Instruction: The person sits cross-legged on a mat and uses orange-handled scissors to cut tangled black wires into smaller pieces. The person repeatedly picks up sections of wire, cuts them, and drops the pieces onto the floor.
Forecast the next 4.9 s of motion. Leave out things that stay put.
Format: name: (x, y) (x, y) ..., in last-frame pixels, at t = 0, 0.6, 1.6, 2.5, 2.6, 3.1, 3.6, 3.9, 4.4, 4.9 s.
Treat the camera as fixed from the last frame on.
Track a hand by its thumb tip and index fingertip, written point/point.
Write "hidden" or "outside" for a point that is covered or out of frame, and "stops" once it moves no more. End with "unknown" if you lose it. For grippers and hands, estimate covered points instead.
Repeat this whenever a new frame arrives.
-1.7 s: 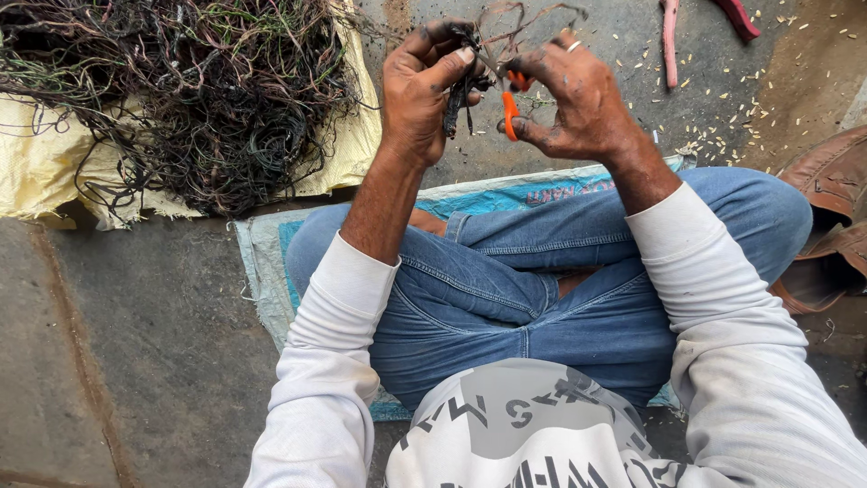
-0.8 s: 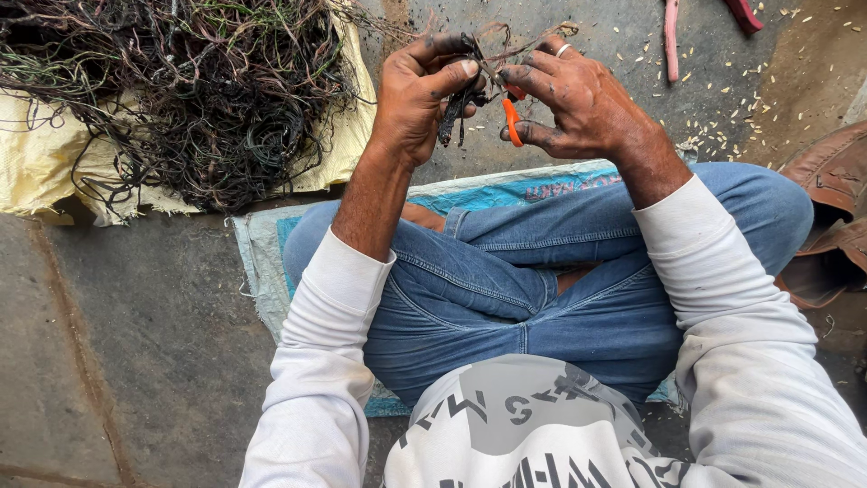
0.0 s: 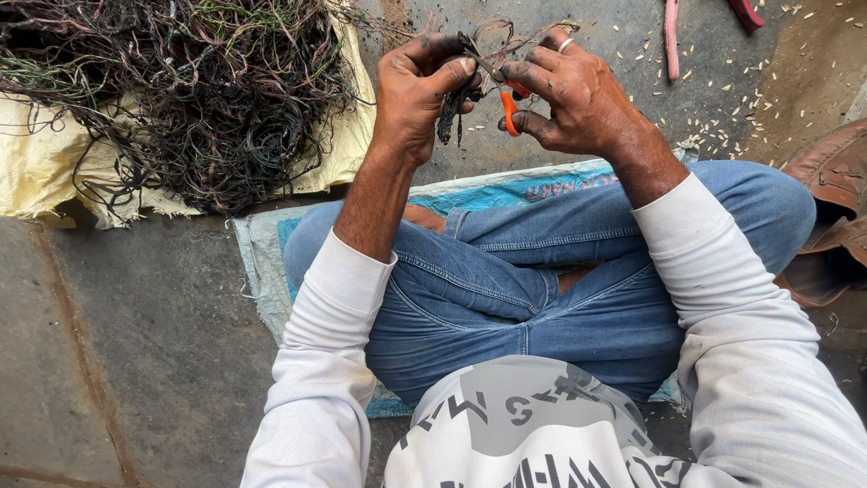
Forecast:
orange-handled scissors: (505, 92) (566, 41) (614, 89) stops
small tangled bundle of black wires: (463, 81) (445, 60) (445, 56) (466, 57) (465, 56) (494, 78) (487, 69) stops
left hand: (468, 63)/(465, 44) (444, 42)/(445, 18) (455, 53)/(464, 12) (473, 59)/(450, 15) (475, 64)/(452, 11) (498, 98)/(510, 78) (499, 83)/(502, 68) (497, 77)/(488, 65) (483, 54)/(485, 49) (477, 49)/(478, 52)
right hand: (515, 121)/(505, 70) (560, 58)/(567, 17) (561, 41)/(576, 11) (553, 21)/(555, 9) (551, 26)/(557, 9) (548, 27)/outside (549, 14)/(568, 2) (504, 81)/(507, 59) (499, 86)/(503, 76) (493, 88)/(496, 78)

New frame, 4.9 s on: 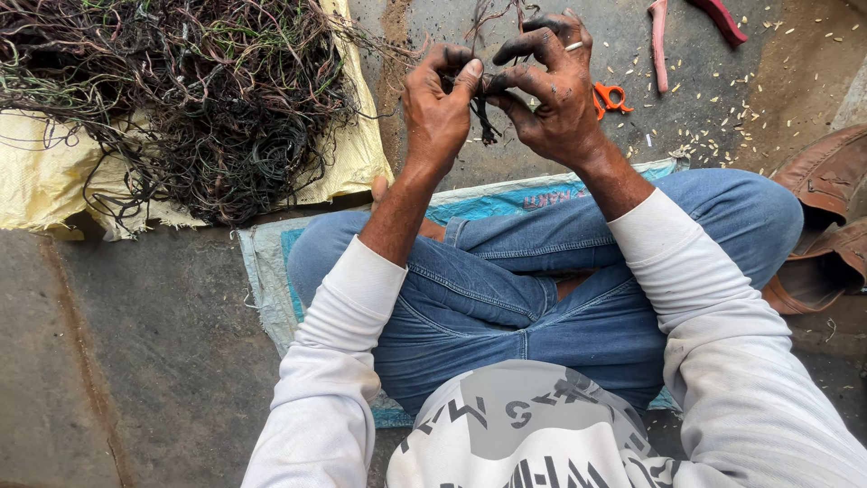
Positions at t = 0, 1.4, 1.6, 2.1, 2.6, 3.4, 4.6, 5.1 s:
small tangled bundle of black wires: (484, 88) (486, 79) (481, 82) (472, 76) (462, 72) (483, 77) (512, 81) (511, 67)
left hand: (475, 64)/(476, 67) (471, 53)/(470, 59) (461, 48)/(462, 54) (458, 52)/(456, 57) (434, 41)/(433, 45) (466, 56)/(465, 51) (502, 82)/(496, 81) (505, 66)/(501, 78)
right hand: (490, 100)/(494, 91) (479, 81)/(494, 82) (479, 83)/(492, 86) (475, 92)/(498, 97) (476, 102)/(497, 108) (492, 91)/(502, 68) (507, 94)/(513, 70) (530, 58)/(527, 52)

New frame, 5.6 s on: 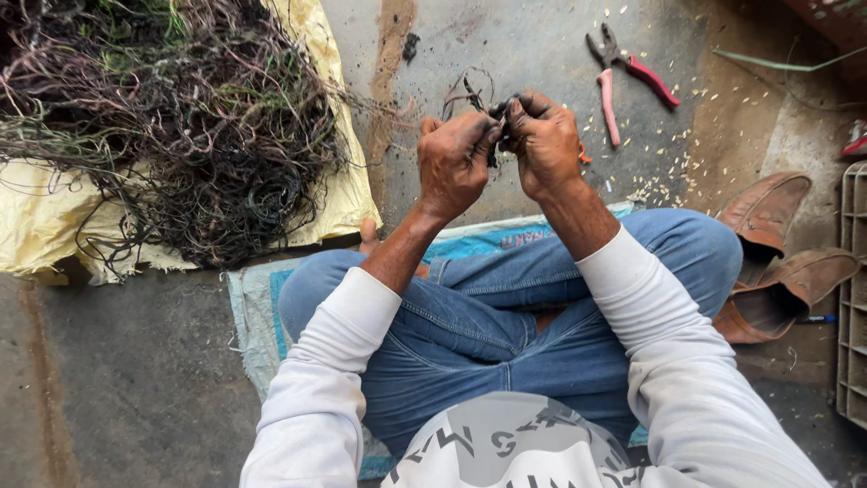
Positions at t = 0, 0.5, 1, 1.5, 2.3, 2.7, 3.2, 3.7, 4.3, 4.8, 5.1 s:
small tangled bundle of black wires: (496, 119) (503, 122) (503, 120) (473, 108) (481, 132) (497, 128) (498, 127) (497, 131) (480, 133) stops
small black tape scrap: hidden hidden hidden (551, 68) (502, 33) stops
left hand: (498, 128)/(491, 133) (502, 136)/(494, 140) (503, 140)/(492, 150) (463, 119)/(467, 123) (483, 130)/(479, 140) (491, 149)/(498, 140) (498, 152)/(503, 140) (496, 148)/(496, 140) (471, 126)/(462, 125) (463, 128)/(466, 124) (466, 131)/(470, 134)
right hand: (512, 100)/(504, 108) (517, 98)/(511, 105) (513, 99)/(510, 104) (562, 63)/(553, 49) (487, 123)/(482, 124) (511, 110)/(504, 118) (510, 127)/(519, 127) (511, 110)/(503, 121) (478, 141)/(483, 133) (498, 131)/(490, 122) (491, 119)/(497, 114)

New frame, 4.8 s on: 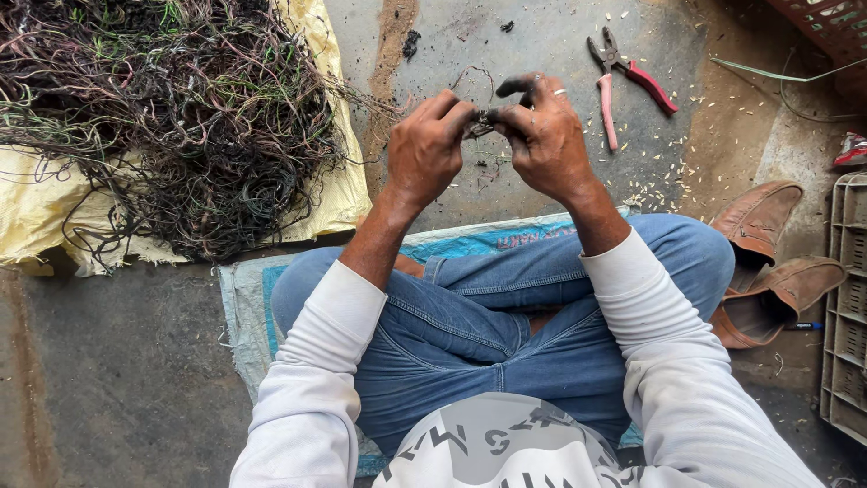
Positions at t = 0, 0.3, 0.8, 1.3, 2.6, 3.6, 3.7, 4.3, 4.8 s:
small tangled bundle of black wires: (482, 119) (483, 121) (481, 120) (492, 123) (504, 108) (484, 116) (480, 118) stops
left hand: (465, 120)/(468, 116) (467, 124)/(471, 127) (473, 128)/(475, 126) (481, 128)/(486, 124) (477, 128)/(488, 132) (494, 132)/(472, 90) (492, 134)/(483, 103) (482, 128)/(478, 119) (476, 121)/(473, 110)
right hand: (500, 125)/(492, 115) (494, 111)/(500, 107) (484, 128)/(482, 106) (499, 113)/(497, 121) (528, 87)/(524, 86) (485, 134)/(485, 126) (482, 141)/(486, 138) (506, 109)/(510, 114) (503, 115)/(507, 117)

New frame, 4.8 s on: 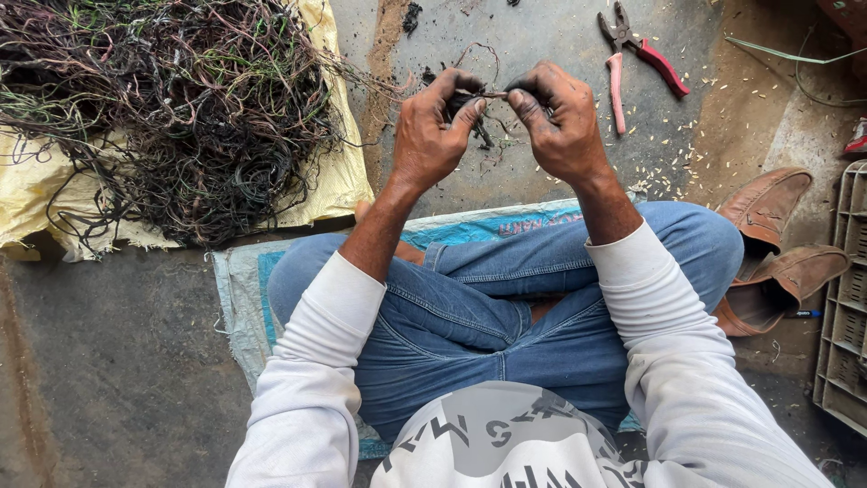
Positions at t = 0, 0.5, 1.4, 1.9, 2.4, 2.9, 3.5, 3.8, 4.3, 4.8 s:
small tangled bundle of black wires: (484, 103) (481, 112) (487, 118) (482, 120) (486, 119) (488, 124) (483, 125) (483, 129) (483, 127) (489, 120)
left hand: (482, 101)/(479, 88) (480, 109)/(475, 103) (479, 111)/(479, 112) (473, 104)/(476, 119) (476, 107)/(475, 123) (481, 117)/(468, 130) (477, 114)/(469, 138) (479, 117)/(462, 143) (480, 121)/(466, 143) (489, 117)/(477, 123)
right hand: (511, 93)/(516, 96) (490, 107)/(498, 97) (497, 114)/(500, 103) (485, 129)/(490, 118) (491, 123)/(498, 113) (497, 120)/(506, 111) (492, 125)/(496, 115) (485, 132)/(493, 121) (485, 129)/(497, 122) (500, 110)/(502, 110)

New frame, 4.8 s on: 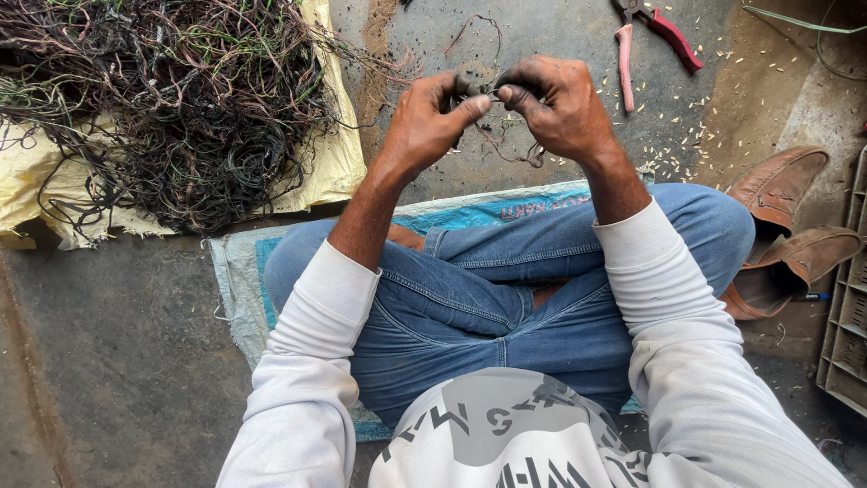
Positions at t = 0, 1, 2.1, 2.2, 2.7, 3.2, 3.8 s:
small tangled bundle of black wires: (489, 99) (490, 104) (491, 94) (493, 93) (491, 93) (498, 84) (453, 69)
left hand: (489, 96)/(476, 102) (487, 101)/(482, 100) (489, 108)/(481, 85) (489, 106)/(480, 87) (495, 103)/(479, 87) (490, 96)/(480, 86) (446, 77)/(444, 67)
right hand: (501, 89)/(503, 88) (512, 74)/(510, 79) (513, 67)/(511, 80) (514, 66)/(513, 79) (512, 68)/(509, 80) (520, 58)/(517, 70) unknown

